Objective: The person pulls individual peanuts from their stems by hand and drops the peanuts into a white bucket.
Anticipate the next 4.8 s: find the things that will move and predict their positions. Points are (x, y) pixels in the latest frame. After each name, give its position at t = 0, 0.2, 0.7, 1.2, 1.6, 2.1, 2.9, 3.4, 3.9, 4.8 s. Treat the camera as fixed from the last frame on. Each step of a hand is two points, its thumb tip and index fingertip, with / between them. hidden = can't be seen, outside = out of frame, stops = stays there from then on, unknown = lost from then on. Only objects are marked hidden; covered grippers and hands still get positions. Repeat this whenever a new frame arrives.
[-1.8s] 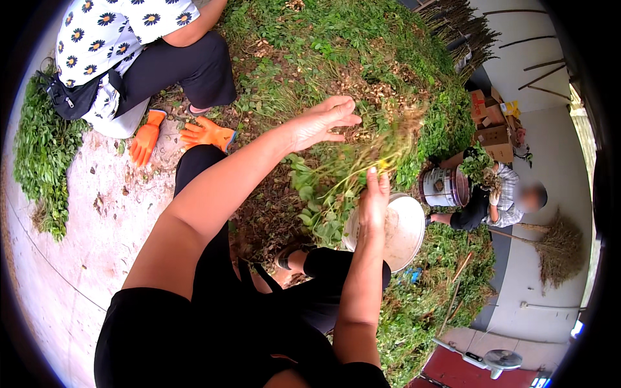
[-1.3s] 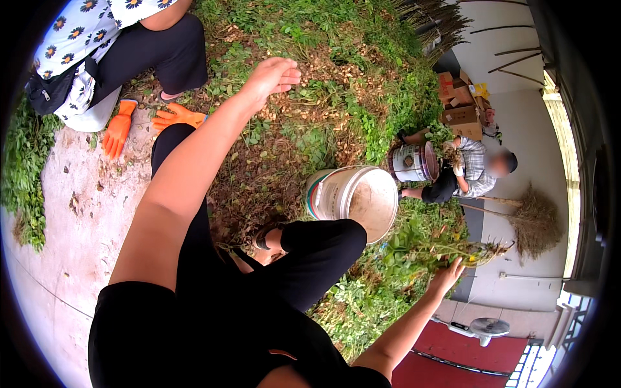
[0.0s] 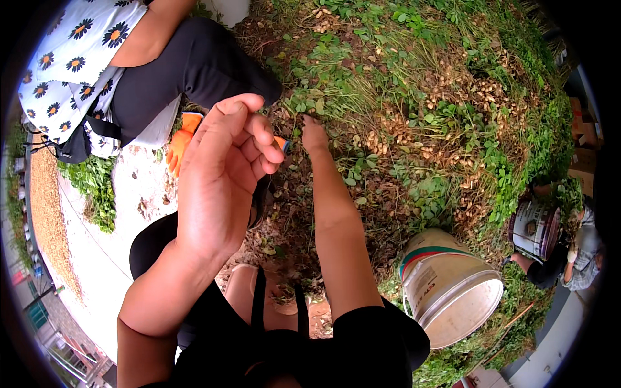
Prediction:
left hand: (229, 105)/(260, 103) (237, 105)/(260, 104) (243, 114)/(270, 115) (260, 118)/(284, 119) (262, 114)/(288, 117) (269, 117)/(293, 119) (286, 130)/(309, 134) (304, 128)/(325, 135) (399, 187)/(394, 176) (443, 262)/(448, 254)
right hand: (308, 128)/(307, 119) (314, 131)/(317, 128) (358, 138)/(357, 135) (312, 144)/(316, 138) (327, 138)/(334, 140) (285, 183)/(289, 177) (320, 150)/(313, 155) (336, 156)/(344, 156) (436, 152)/(410, 134) (488, 218)/(457, 212)

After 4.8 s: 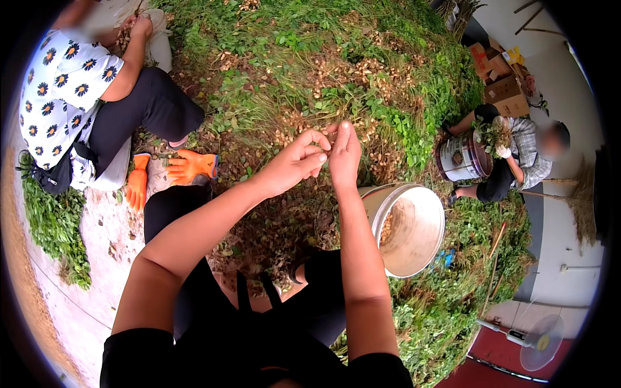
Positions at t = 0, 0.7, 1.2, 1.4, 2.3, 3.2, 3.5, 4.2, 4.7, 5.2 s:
handful of peanuts: hidden (339, 153) (352, 159) (357, 161) hidden hidden hidden hidden hidden hidden
thin peanut sprig: hidden hidden hidden hidden hidden hidden hidden (285, 197) (277, 192) (272, 195)
left hand: (325, 154)/(327, 149) (337, 158)/(338, 143) (310, 116)/(302, 121) (313, 131)/(313, 123) (291, 183)/(279, 176) (281, 199)/(276, 185) (274, 198)/(269, 186) (319, 169)/(320, 148) (315, 147)/(320, 154) (309, 137)/(313, 141)
right hand: (345, 120)/(329, 131) (359, 127)/(331, 123) (360, 125)/(349, 119) (376, 133)/(355, 128) (424, 217)/(424, 220) (357, 142)/(368, 139) (357, 131)/(364, 135) (324, 161)/(324, 155) (329, 150)/(327, 153) (314, 150)/(312, 152)

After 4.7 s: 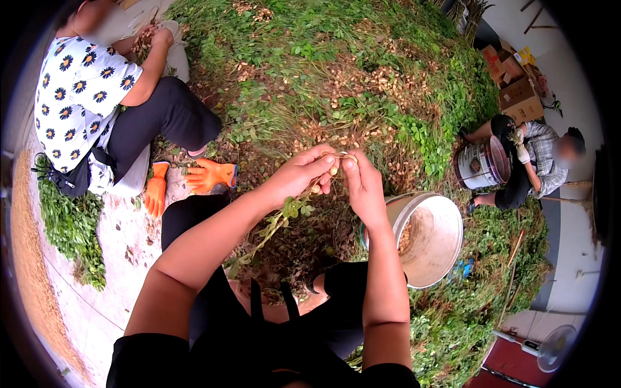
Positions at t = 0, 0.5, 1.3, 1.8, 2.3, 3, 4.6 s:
thin peanut sprig: (296, 202) (291, 204) (292, 195) (268, 184) (286, 186) hidden hidden
left hand: (333, 157)/(338, 164) (327, 147)/(332, 151) (313, 130)/(318, 131) (285, 118)/(292, 123) (309, 131)/(318, 134) (254, 110)/(257, 106) (280, 138)/(288, 138)
right hand: (348, 160)/(345, 163) (333, 160)/(331, 162) (303, 172)/(312, 166) (339, 187)/(336, 184) (386, 191)/(385, 180) (450, 193)/(450, 188) (337, 121)/(335, 115)

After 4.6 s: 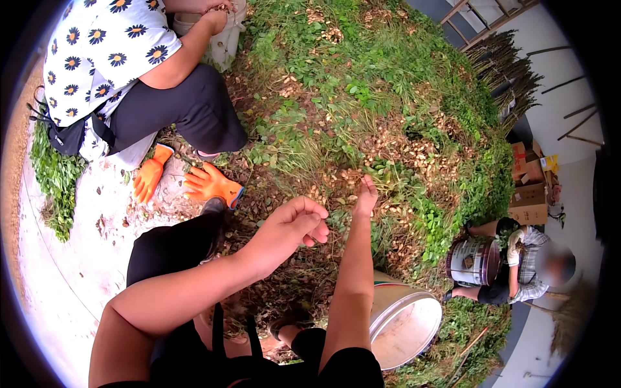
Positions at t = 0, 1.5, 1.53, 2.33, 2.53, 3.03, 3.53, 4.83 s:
left hand: (317, 215)/(325, 217) (334, 224)/(324, 222) (334, 223)/(324, 220) (333, 229)/(326, 219) (339, 235)/(330, 229) (344, 244)/(340, 232) (343, 240)/(346, 237) (370, 256)/(351, 270)
right hand: (363, 182)/(364, 175) (359, 260)/(346, 260) (362, 260)/(348, 260) (368, 268)/(350, 265) (366, 268)/(347, 266) (348, 268)/(345, 256) (350, 271)/(348, 259) (377, 251)/(357, 249)

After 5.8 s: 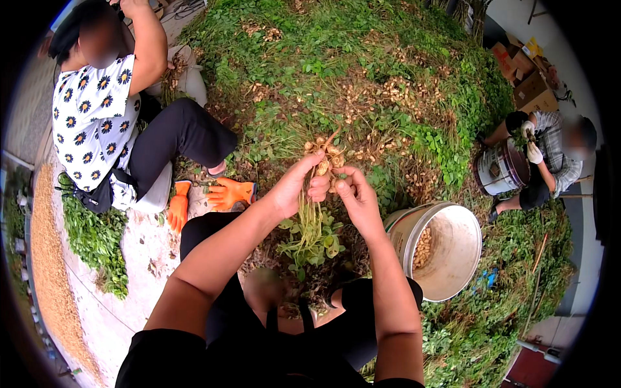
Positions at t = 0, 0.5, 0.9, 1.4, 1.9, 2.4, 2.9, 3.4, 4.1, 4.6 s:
peanut plant with a cluster of pods: (313, 199) (310, 193) (309, 192) (316, 198) (311, 197) (312, 194) (305, 182) (287, 172) (294, 175) (307, 180)
left hand: (319, 148)/(326, 168) (326, 155)/(320, 174) (322, 150)/(316, 172) (327, 151)/(323, 176) (321, 147)/(324, 170) (326, 148)/(328, 171) (315, 144)/(315, 165) (294, 129)/(298, 145) (323, 152)/(322, 161) (334, 178)/(337, 174)
right hand: (339, 179)/(340, 174) (341, 184)/(340, 194) (394, 163)/(381, 174) (340, 176)/(327, 184) (350, 173)/(343, 191) (361, 169)/(354, 190) (349, 164)/(346, 184) (398, 156)/(383, 162) (354, 166)/(358, 170) (369, 156)/(360, 163)

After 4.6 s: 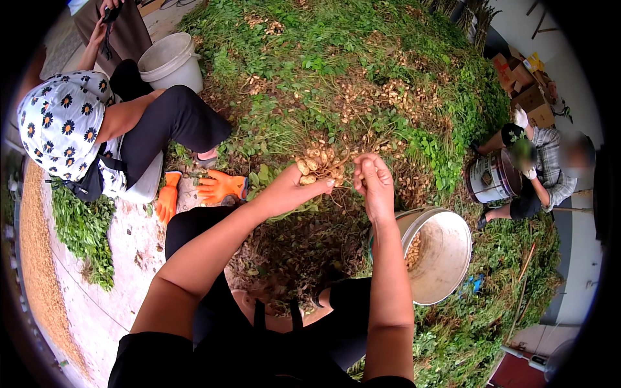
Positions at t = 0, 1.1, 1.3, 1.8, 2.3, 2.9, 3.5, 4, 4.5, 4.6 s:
peanut plant with a cluster of pods: (304, 179) (318, 214) (325, 219) (315, 201) (321, 213) (309, 204) (317, 200) (312, 196) (321, 205) (322, 204)
left hand: (331, 179)/(335, 175) (354, 195)/(353, 203) (355, 188)/(354, 198) (344, 189)/(338, 171) (349, 205)/(355, 190) (320, 148)/(330, 158) (333, 161)/(347, 171) (323, 168)/(334, 184) (340, 180)/(344, 201) (344, 181)/(346, 200)
right hand: (367, 159)/(358, 165) (355, 212)/(353, 220) (365, 217)/(363, 224) (418, 219)/(424, 208) (348, 194)/(355, 193) (377, 192)/(374, 184) (340, 186)/(339, 181) (388, 174)/(380, 169) (352, 182)/(353, 184) (358, 182)/(356, 183)

